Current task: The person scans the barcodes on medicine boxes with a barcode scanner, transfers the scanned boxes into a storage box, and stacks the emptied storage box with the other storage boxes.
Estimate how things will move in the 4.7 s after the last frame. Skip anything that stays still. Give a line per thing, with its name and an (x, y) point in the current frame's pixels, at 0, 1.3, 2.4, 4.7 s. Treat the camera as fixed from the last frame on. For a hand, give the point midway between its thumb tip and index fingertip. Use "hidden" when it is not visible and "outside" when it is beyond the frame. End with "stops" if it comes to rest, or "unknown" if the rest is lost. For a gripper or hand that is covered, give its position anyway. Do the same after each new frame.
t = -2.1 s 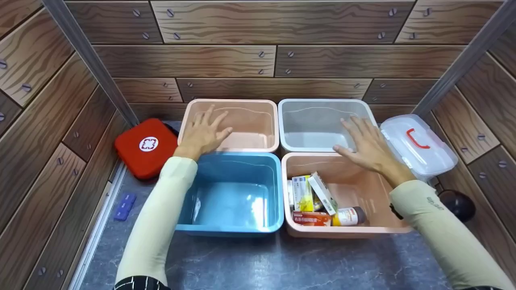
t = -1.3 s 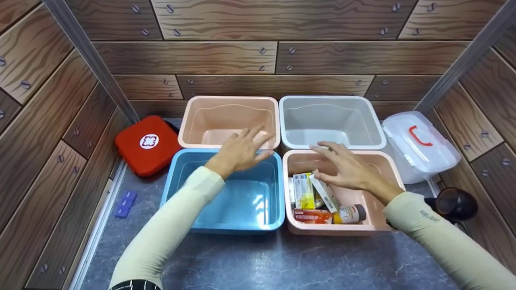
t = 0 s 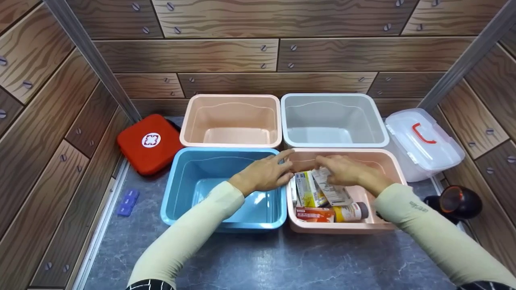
white medicine box with grey print: (332, 188) (355, 154) (365, 153) (420, 144)
right hand: (328, 178) (367, 160) (377, 151) (438, 153)

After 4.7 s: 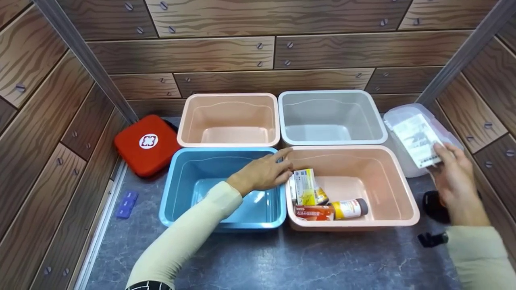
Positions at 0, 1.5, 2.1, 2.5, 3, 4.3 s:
white medicine box with grey print: (418, 140) (256, 107) (242, 127) (247, 131) stops
yellow and white medicine box: (305, 187) (305, 187) (305, 187) (305, 187) (305, 187) (316, 178)
right hand: (437, 148) (274, 112) (260, 125) (274, 123) (307, 154) (325, 175)

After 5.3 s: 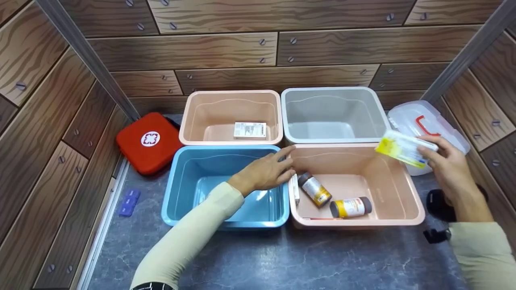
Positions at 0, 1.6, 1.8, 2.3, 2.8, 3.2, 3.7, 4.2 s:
yellow and white medicine box: (405, 149) (442, 133) (426, 114) (346, 103) (285, 101) (257, 114) (250, 120) (263, 139)
right hand: (419, 148) (454, 139) (440, 123) (360, 105) (300, 104) (274, 115) (267, 121) (283, 127)

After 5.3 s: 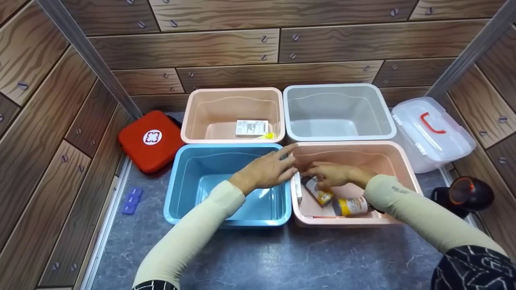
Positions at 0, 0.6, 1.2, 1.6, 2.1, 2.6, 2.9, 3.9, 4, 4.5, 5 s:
dark medicine bottle with yellow and white label: (318, 190) (322, 193) (343, 153) (374, 144) (422, 146) (442, 167) (441, 180) (431, 194) (432, 193) (448, 163) (427, 105)
right hand: (315, 185) (317, 188) (355, 153) (391, 146) (438, 153) (456, 174) (454, 187) (441, 202) (442, 203) (459, 173) (437, 113)

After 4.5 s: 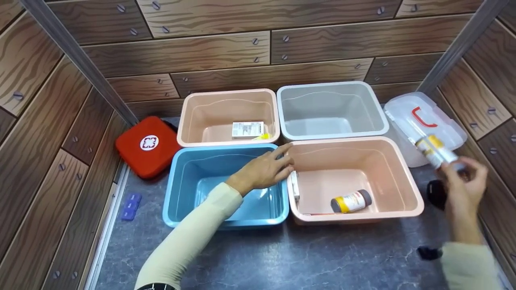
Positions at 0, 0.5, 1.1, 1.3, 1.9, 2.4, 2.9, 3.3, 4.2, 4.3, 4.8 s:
dark medicine bottle with yellow and white label: (439, 155) (416, 99) (333, 96) (319, 107) (323, 120) stops
white and blue medicine box: (295, 186) (295, 186) (295, 186) (295, 186) (295, 186) (295, 186) (295, 186) (295, 186) (300, 191) (300, 191) (308, 189)
right hand: (451, 165) (426, 107) (344, 100) (329, 108) (333, 107) (329, 126) (311, 158) (300, 176) (306, 193) (306, 193) (314, 187)

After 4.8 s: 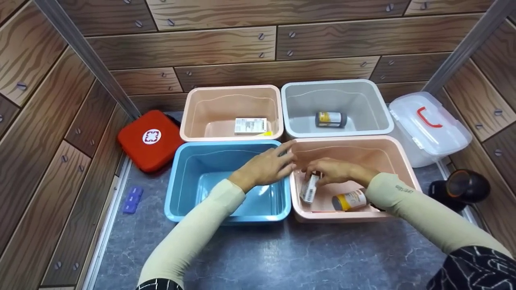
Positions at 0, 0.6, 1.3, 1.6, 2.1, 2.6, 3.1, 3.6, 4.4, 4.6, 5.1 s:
white and blue medicine box: (310, 187) (320, 166) (330, 178) (331, 185) (331, 173) (356, 151) (430, 149) (431, 177) (444, 147) (437, 128) (349, 93)
right hand: (317, 185) (327, 168) (335, 184) (333, 187) (332, 174) (357, 154) (437, 144) (438, 175) (458, 143) (447, 123) (361, 90)

